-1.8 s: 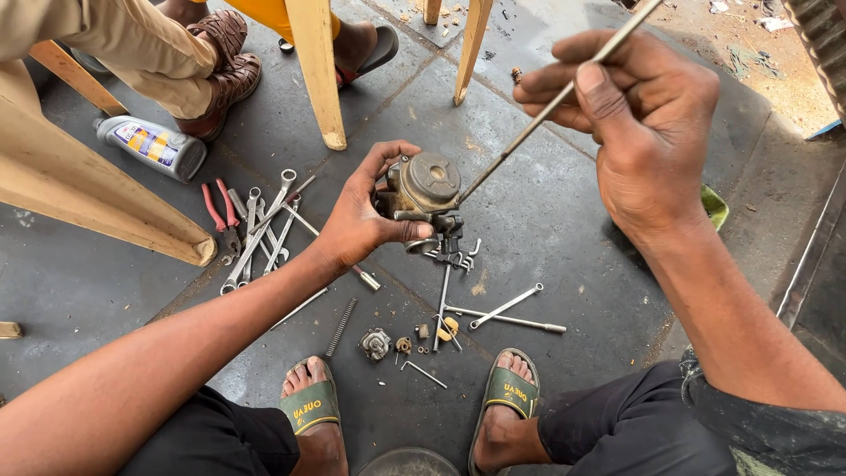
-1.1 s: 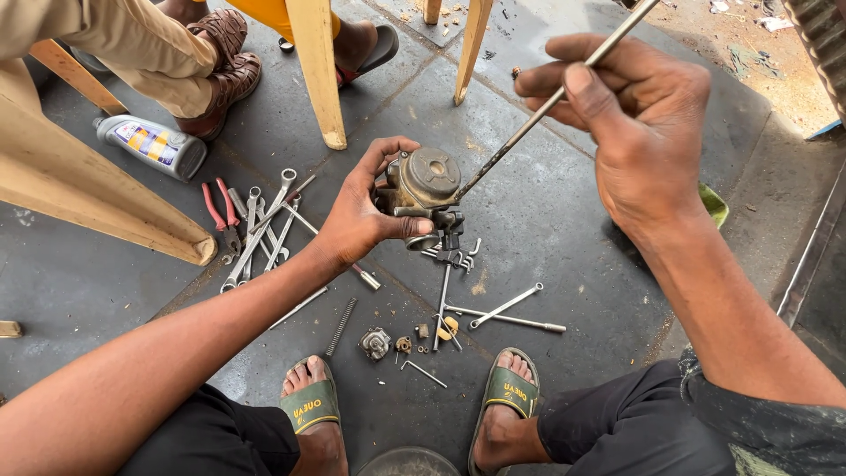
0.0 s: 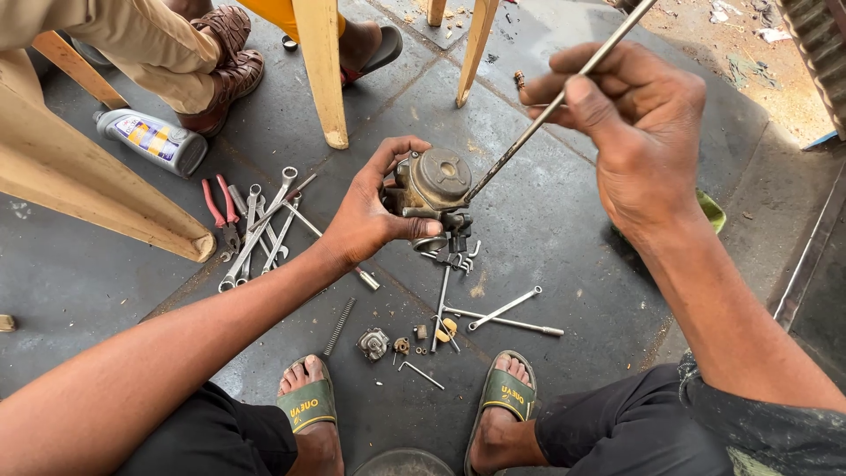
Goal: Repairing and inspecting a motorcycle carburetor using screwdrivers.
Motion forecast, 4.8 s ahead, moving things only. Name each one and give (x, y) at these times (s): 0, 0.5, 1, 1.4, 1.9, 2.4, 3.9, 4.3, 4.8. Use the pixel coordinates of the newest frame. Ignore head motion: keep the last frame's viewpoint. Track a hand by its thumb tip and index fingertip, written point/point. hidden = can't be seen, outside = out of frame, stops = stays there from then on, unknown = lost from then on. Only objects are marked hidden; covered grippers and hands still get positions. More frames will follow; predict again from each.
metal carburetor: (432, 193) (432, 191) (430, 190) (433, 194) (436, 196) (434, 180) (425, 194) (407, 198) (394, 208)
long green-handled screwdriver: (590, 66) (593, 66) (590, 66) (591, 65) (596, 65) (527, 114) (445, 265) (434, 289) (546, 300)
left hand: (443, 238)/(427, 150) (443, 237)/(427, 150) (440, 234)/(425, 148) (444, 240)/(429, 152) (445, 242)/(433, 153) (446, 231)/(425, 134) (359, 195)/(435, 179) (346, 195)/(398, 175) (337, 221)/(402, 187)
right hand: (557, 80)/(553, 76) (560, 93)/(554, 70) (559, 89)/(549, 70) (551, 79)/(554, 64) (553, 84)/(571, 93) (506, 128)/(508, 121) (439, 244)/(483, 229) (427, 273)/(473, 253) (487, 282)/(501, 262)

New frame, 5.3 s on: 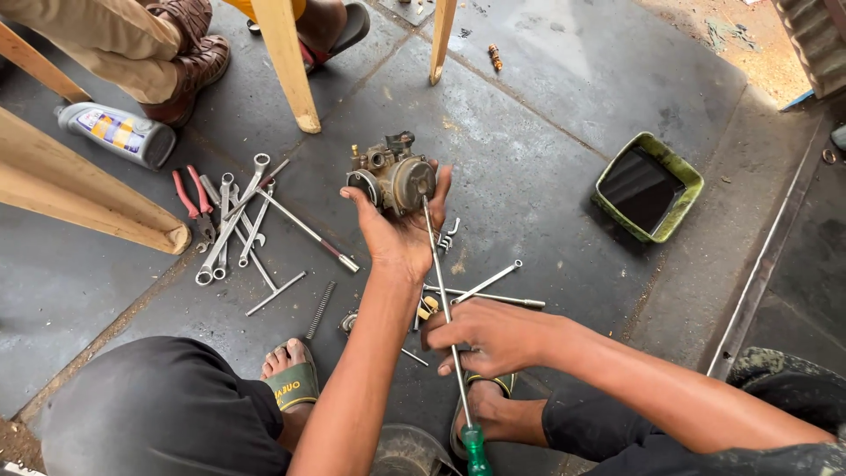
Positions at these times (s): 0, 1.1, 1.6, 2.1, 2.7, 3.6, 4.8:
metal carburetor: (394, 177) (311, 180) (310, 180) (316, 179) (293, 179) (296, 174) (306, 175)
long green-handled screwdriver: (453, 350) (456, 304) (460, 303) (469, 299) (459, 285) (458, 288) (459, 293)
left hand: (335, 190)/(410, 158) (258, 197)/(320, 168) (259, 197)/(320, 171) (263, 188)/(326, 169) (236, 195)/(303, 167) (241, 191)/(302, 154) (251, 182)/(313, 159)
right hand: (441, 374)/(454, 347) (479, 338)/(438, 282) (492, 336)/(444, 282) (496, 323)/(452, 277) (524, 355)/(491, 286) (536, 343)/(503, 298) (550, 358)/(505, 310)

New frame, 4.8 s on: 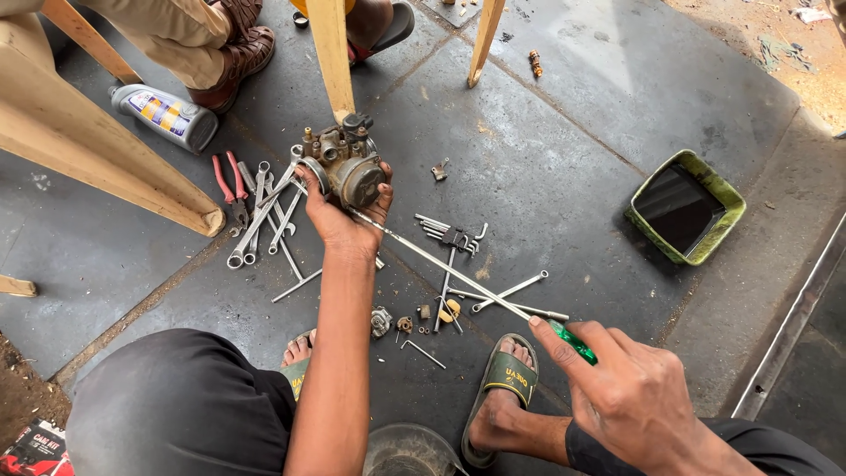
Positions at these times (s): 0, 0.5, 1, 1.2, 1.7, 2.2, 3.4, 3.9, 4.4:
long green-handled screwdriver: (492, 296) (485, 305) (481, 306) (488, 304) (484, 314) (498, 300) (471, 308) (471, 312) (480, 316)
left hand: (290, 169)/(351, 150) (301, 165)/(356, 151) (302, 167)/(354, 149) (303, 163)/(354, 149) (305, 164)/(357, 150) (294, 162)/(345, 137) (296, 160)/(328, 135) (309, 165)/(332, 141) (311, 162)/(332, 137)
right hand: (581, 371)/(539, 318) (549, 374)/(523, 320) (543, 353)/(523, 337) (547, 371)/(534, 328) (538, 383)/(520, 331) (562, 364)/(570, 327) (547, 388)/(520, 336) (545, 385)/(525, 340) (547, 375)/(530, 351)

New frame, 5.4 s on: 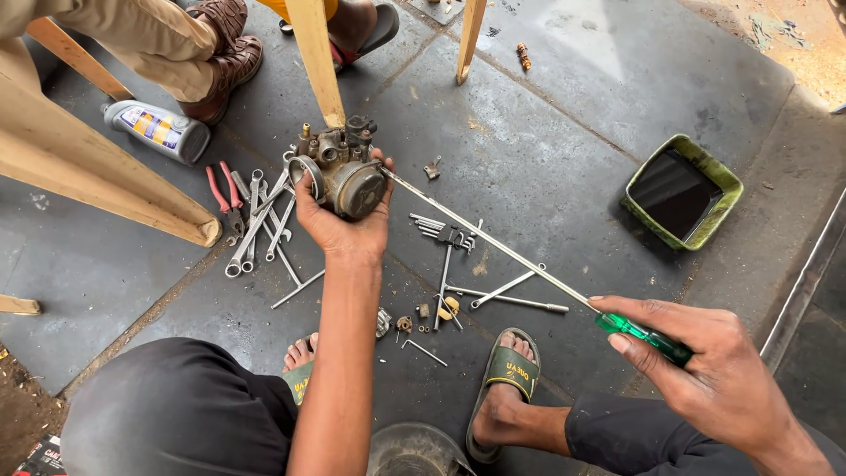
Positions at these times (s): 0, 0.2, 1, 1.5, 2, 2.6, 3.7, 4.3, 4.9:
metal carburetor: (341, 169) (342, 170) (337, 173) (339, 177) (332, 178) (336, 181) (332, 175) (386, 145) (390, 186)
long green-handled screwdriver: (538, 270) (538, 272) (523, 297) (529, 304) (533, 284) (519, 292) (525, 302) (606, 275) (496, 310)
left hand: (305, 174)/(332, 144) (306, 176)/(334, 145) (300, 180)/(334, 151) (299, 179)/(335, 155) (295, 181)/(325, 153) (305, 182)/(329, 160) (298, 178)/(327, 153) (378, 117)/(392, 117) (399, 182)/(390, 150)
right hand: (613, 347)/(599, 304) (608, 347)/(599, 306) (601, 347)/(568, 333) (605, 354)/(582, 353) (598, 350)/(595, 317) (596, 360)/(573, 332) (571, 364)/(558, 328) (608, 287)/(609, 270) (514, 292)/(505, 284)

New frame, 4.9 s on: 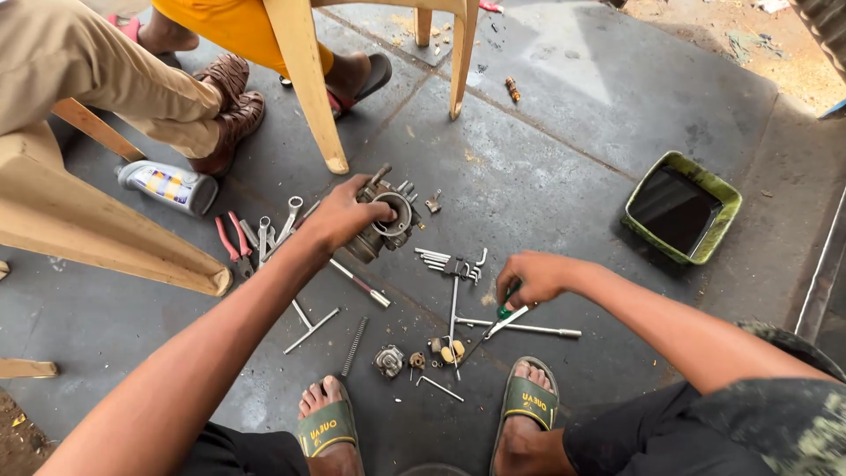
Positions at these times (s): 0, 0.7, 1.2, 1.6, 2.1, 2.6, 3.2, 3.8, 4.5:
metal carburetor: (381, 218) (380, 226) (402, 238) (418, 222) (431, 218) (425, 229) (414, 215) (412, 214) (441, 187)
long green-handled screwdriver: (489, 332) (473, 389) stops
left hand: (388, 214)/(379, 183) (388, 204)/(377, 194) (410, 186)/(416, 215) (395, 168)/(398, 194) (420, 225)/(405, 156) (437, 263)/(431, 184) (437, 229)/(398, 175) (434, 200)/(390, 176) (402, 182)/(391, 178)
right hand: (511, 310)/(502, 304) (483, 304)/(481, 281) (425, 269)/(416, 183) (441, 252)/(434, 194) (458, 233)/(436, 199) (459, 238)/(429, 218) (461, 221)/(446, 205) (441, 244)/(451, 219) (473, 198)/(474, 189)

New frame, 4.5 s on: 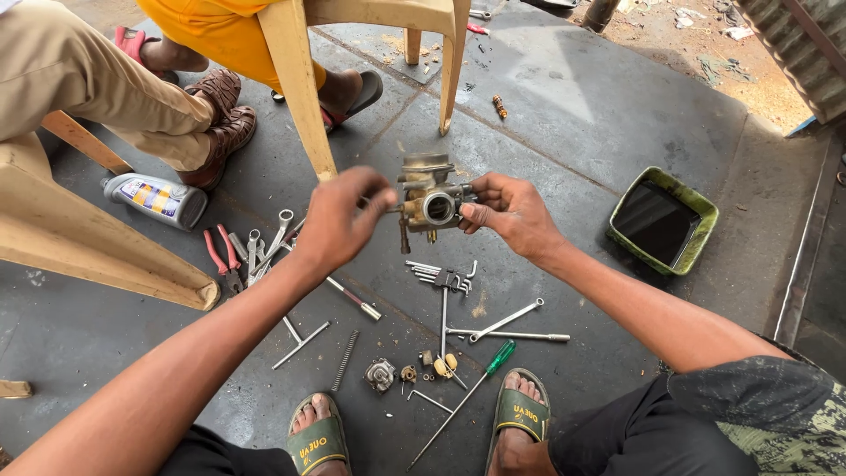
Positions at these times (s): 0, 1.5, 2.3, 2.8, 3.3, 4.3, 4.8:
metal carburetor: (432, 198) (434, 187) (435, 184) (424, 227) (415, 234) (403, 214) (407, 220)
left hand: (394, 193)/(384, 189) (401, 209)/(389, 207) (395, 210)/(391, 202) (412, 239)/(413, 153) (427, 228)/(404, 209) (409, 209)/(385, 186) (408, 189)/(389, 187)
right hand: (463, 209)/(464, 200) (466, 209)/(466, 184) (467, 204)/(465, 180) (472, 222)/(446, 195) (455, 220)/(446, 196) (427, 248)/(427, 208) (434, 256)/(424, 215)

